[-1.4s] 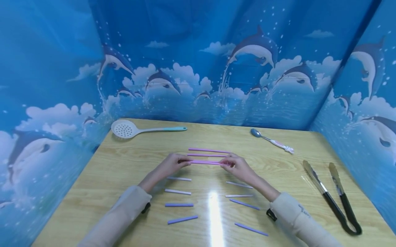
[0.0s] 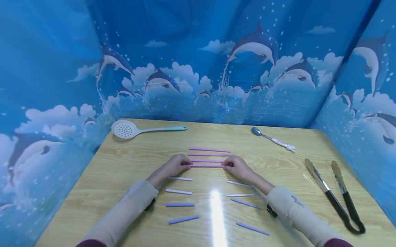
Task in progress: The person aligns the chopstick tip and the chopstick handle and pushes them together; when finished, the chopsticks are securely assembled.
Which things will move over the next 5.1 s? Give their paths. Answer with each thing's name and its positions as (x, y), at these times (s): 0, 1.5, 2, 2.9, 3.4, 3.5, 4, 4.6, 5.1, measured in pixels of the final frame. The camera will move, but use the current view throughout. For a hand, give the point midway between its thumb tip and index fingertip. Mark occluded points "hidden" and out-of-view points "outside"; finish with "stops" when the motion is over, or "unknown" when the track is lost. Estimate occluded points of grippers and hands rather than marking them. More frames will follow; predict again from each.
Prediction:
white chopstick handle: (180, 178) (180, 178) (180, 179) (191, 179) (199, 180) stops
white chopstick tip: (239, 184) (239, 184) (237, 183) (229, 183) (221, 182) (221, 182) (221, 181) stops
left hand: (191, 166) (180, 174) (181, 179) (190, 180) (198, 181) stops
right hand: (223, 167) (234, 180) (235, 184) (227, 183) (220, 183) stops

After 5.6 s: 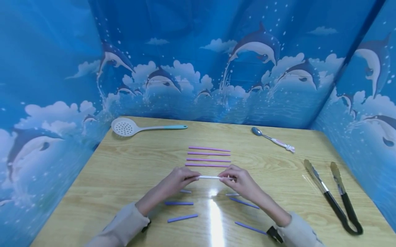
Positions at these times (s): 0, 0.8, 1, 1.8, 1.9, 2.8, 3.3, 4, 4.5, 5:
white chopstick handle: (200, 177) (201, 173) (200, 173) (196, 169) stops
left hand: (199, 178) (200, 174) (199, 174) (190, 170) (190, 170) (190, 171) (190, 171) (184, 175) (182, 187) (181, 192)
right hand: (219, 179) (220, 177) (221, 176) (226, 173) (226, 173) (224, 174) (224, 174) (233, 174) (240, 190) (241, 196)

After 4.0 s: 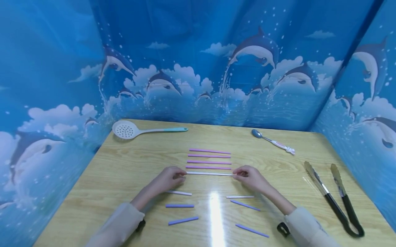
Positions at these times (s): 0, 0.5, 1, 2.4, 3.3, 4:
white chopstick handle: (179, 193) (179, 193) (182, 193) (198, 188) (199, 185) (199, 184)
white chopstick tip: (239, 197) (239, 197) (239, 197) (223, 191) (224, 185) (224, 185)
left hand: (185, 177) (183, 189) (182, 194) (198, 189) stops
right hand: (233, 176) (240, 192) (242, 198) (226, 194) (224, 187) (223, 187)

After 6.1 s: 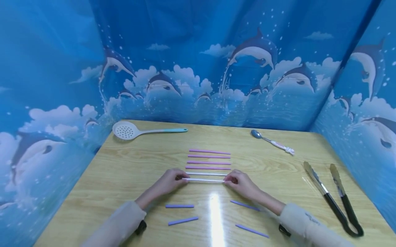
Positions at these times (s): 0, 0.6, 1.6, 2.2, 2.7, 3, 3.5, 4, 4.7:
blue chopstick handle: (180, 206) (180, 206) (180, 206) (180, 206) (181, 205) (181, 205) (184, 201) (193, 193) (197, 193)
blue chopstick tip: (245, 205) (245, 205) (245, 205) (245, 205) (241, 202) (241, 202) (238, 201) (225, 195) (222, 194)
left hand: (189, 180) (189, 180) (186, 180) (180, 195) (180, 205) (179, 205) (182, 200) (191, 194) (196, 194)
right hand: (224, 183) (224, 182) (229, 182) (238, 195) (238, 205) (239, 206) (235, 203) (223, 198) (220, 198)

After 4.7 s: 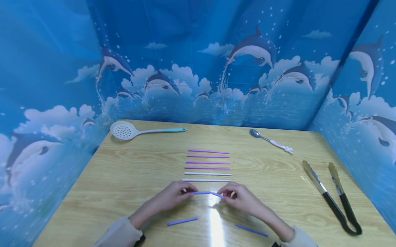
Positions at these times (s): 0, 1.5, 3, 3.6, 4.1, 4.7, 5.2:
blue chopstick tip: (222, 197) (222, 191) (222, 191) (222, 188) stops
left hand: (195, 195) (198, 191) (196, 190) (193, 188) stops
right hand: (219, 198) (218, 194) (217, 192) (224, 190) stops

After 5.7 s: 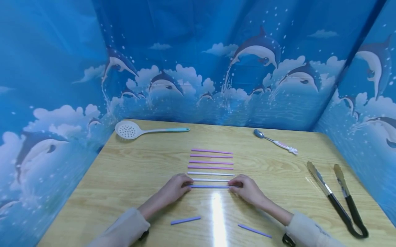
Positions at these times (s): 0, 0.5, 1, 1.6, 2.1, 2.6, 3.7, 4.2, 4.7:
blue chopstick handle: (186, 220) (186, 220) (186, 220) (188, 220) (190, 217) (197, 206) (201, 201) (202, 198) (200, 194)
blue chopstick tip: (254, 231) (254, 231) (254, 231) (250, 229) (248, 225) (234, 212) (227, 202) (226, 198) (226, 194)
left hand: (192, 187) (191, 195) (191, 212) (190, 220) (193, 216) (200, 208) (205, 203) (206, 200) (203, 195)
right hand: (228, 187) (233, 198) (241, 216) (245, 230) (243, 227) (232, 213) (221, 203) (220, 200) (223, 196)

